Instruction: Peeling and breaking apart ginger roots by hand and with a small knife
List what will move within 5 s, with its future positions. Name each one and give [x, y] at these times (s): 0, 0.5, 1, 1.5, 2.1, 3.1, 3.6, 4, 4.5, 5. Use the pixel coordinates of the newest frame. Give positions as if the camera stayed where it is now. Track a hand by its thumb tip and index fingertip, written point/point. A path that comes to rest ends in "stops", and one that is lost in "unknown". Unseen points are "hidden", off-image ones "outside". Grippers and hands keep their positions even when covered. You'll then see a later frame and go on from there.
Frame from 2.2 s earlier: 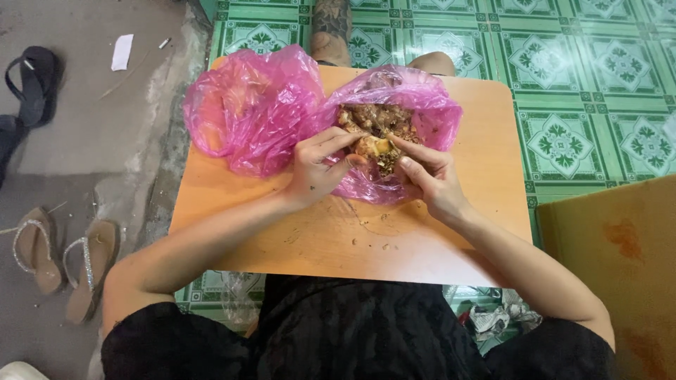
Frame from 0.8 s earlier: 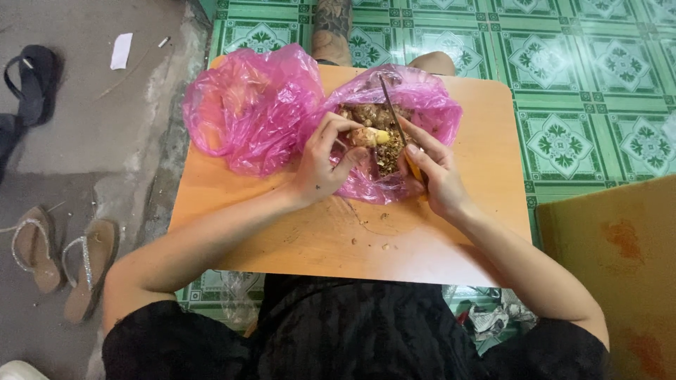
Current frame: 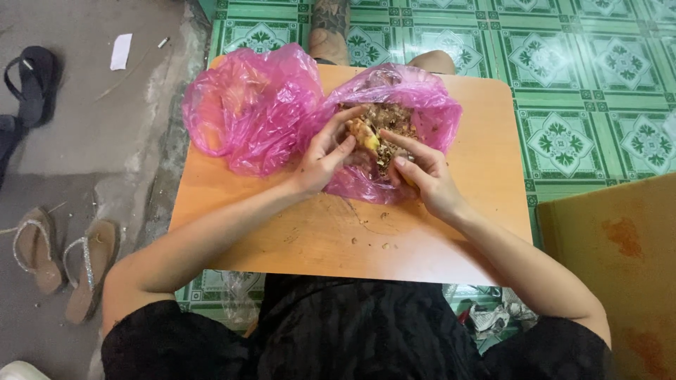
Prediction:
partly peeled ginger piece: [363, 134] [363, 136] [365, 148] [373, 146] [370, 143] [364, 146] [362, 143] [361, 150] [363, 139] [365, 147]
left hand: [355, 135]/[363, 104] [355, 135]/[365, 117] [359, 141]/[373, 129] [371, 152]/[370, 126] [375, 159]/[360, 138] [373, 159]/[355, 145] [371, 155]/[352, 142] [371, 160]/[354, 147] [368, 153]/[350, 141] [372, 161]/[355, 150]
right hand: [400, 158]/[385, 131] [394, 160]/[381, 132] [393, 170]/[380, 142] [404, 157]/[392, 129] [392, 163]/[387, 125] [387, 165]/[382, 130] [393, 164]/[390, 131] [386, 170]/[379, 144] [398, 157]/[394, 126] [387, 166]/[384, 134]

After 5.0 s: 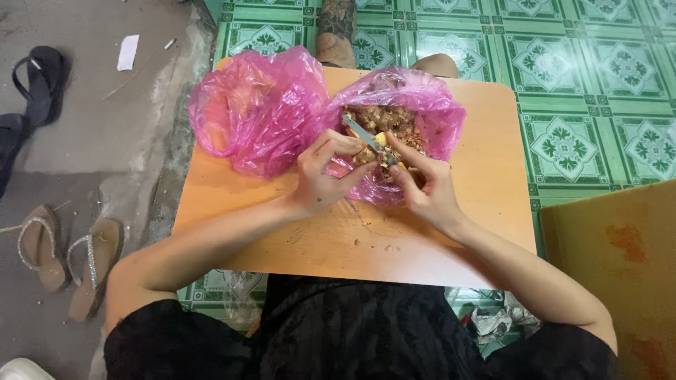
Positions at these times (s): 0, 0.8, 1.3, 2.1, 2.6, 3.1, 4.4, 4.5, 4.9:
small knife with yellow handle: [384, 154] [384, 153] [400, 138] [397, 149] [396, 154] [411, 137] [400, 142] [396, 143] [401, 138]
right hand: [391, 168]/[388, 136] [390, 169]/[385, 132] [407, 156]/[398, 130] [403, 159]/[392, 134] [397, 166]/[390, 127] [423, 146]/[414, 120] [411, 153]/[398, 127] [407, 155]/[394, 130] [413, 150]/[400, 124]

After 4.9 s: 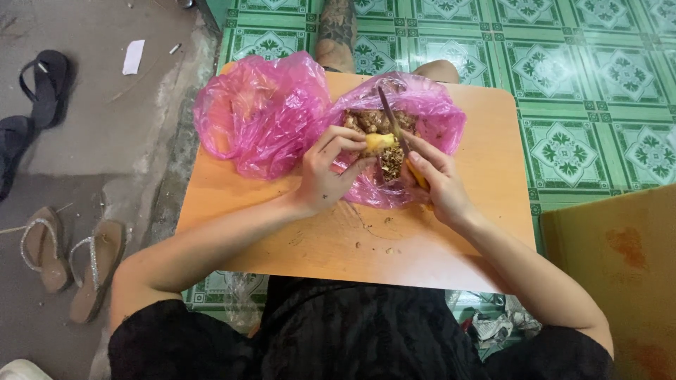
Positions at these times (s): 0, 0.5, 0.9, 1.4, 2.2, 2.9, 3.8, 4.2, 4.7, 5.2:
small knife with yellow handle: [402, 141] [396, 156] [393, 156] [401, 144] [409, 140] [393, 152] [396, 148] stops
right hand: [414, 153]/[401, 127] [404, 163]/[394, 133] [401, 165]/[393, 132] [413, 156]/[400, 131] [419, 151]/[403, 133] [402, 163]/[393, 135] [406, 162]/[396, 132] [410, 157]/[396, 137] stops

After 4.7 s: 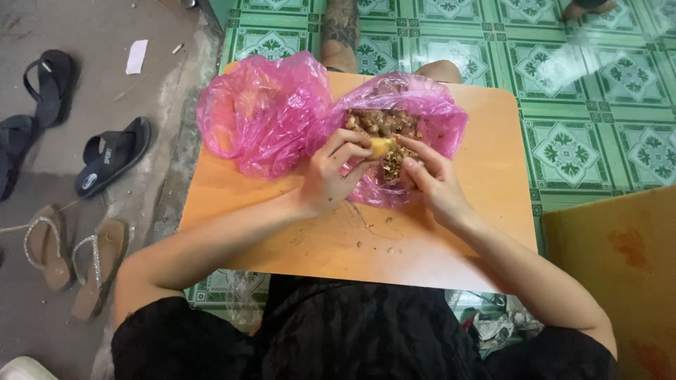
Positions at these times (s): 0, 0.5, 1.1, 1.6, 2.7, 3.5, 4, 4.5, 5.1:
small knife with yellow handle: [399, 152] [400, 150] [405, 148] [427, 132] [415, 141] stops
left hand: [379, 159]/[371, 154] [381, 158]/[375, 147] [381, 154]/[377, 139] stops
right hand: [408, 160]/[398, 136] [409, 156]/[400, 131] [404, 155]/[403, 119] [433, 142]/[446, 103] [413, 151]/[432, 113] [415, 151]/[428, 109] stops

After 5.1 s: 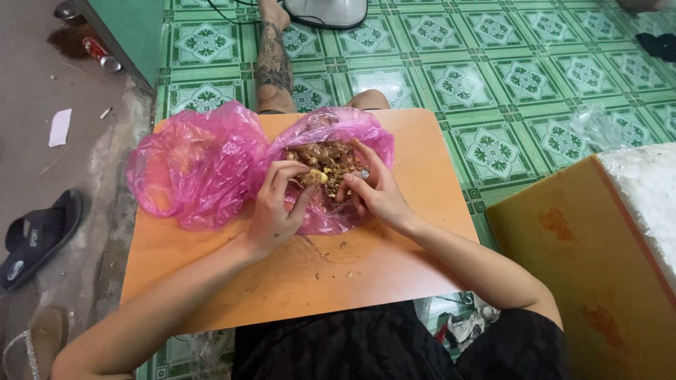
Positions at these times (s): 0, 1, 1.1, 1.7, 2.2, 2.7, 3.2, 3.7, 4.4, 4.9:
right hand: [348, 178]/[353, 138] [349, 178]/[353, 138] [349, 178]/[354, 138] [349, 178]/[353, 138] [347, 178]/[354, 138] [349, 177]/[355, 136] [348, 178]/[348, 140] [351, 170]/[354, 164] stops

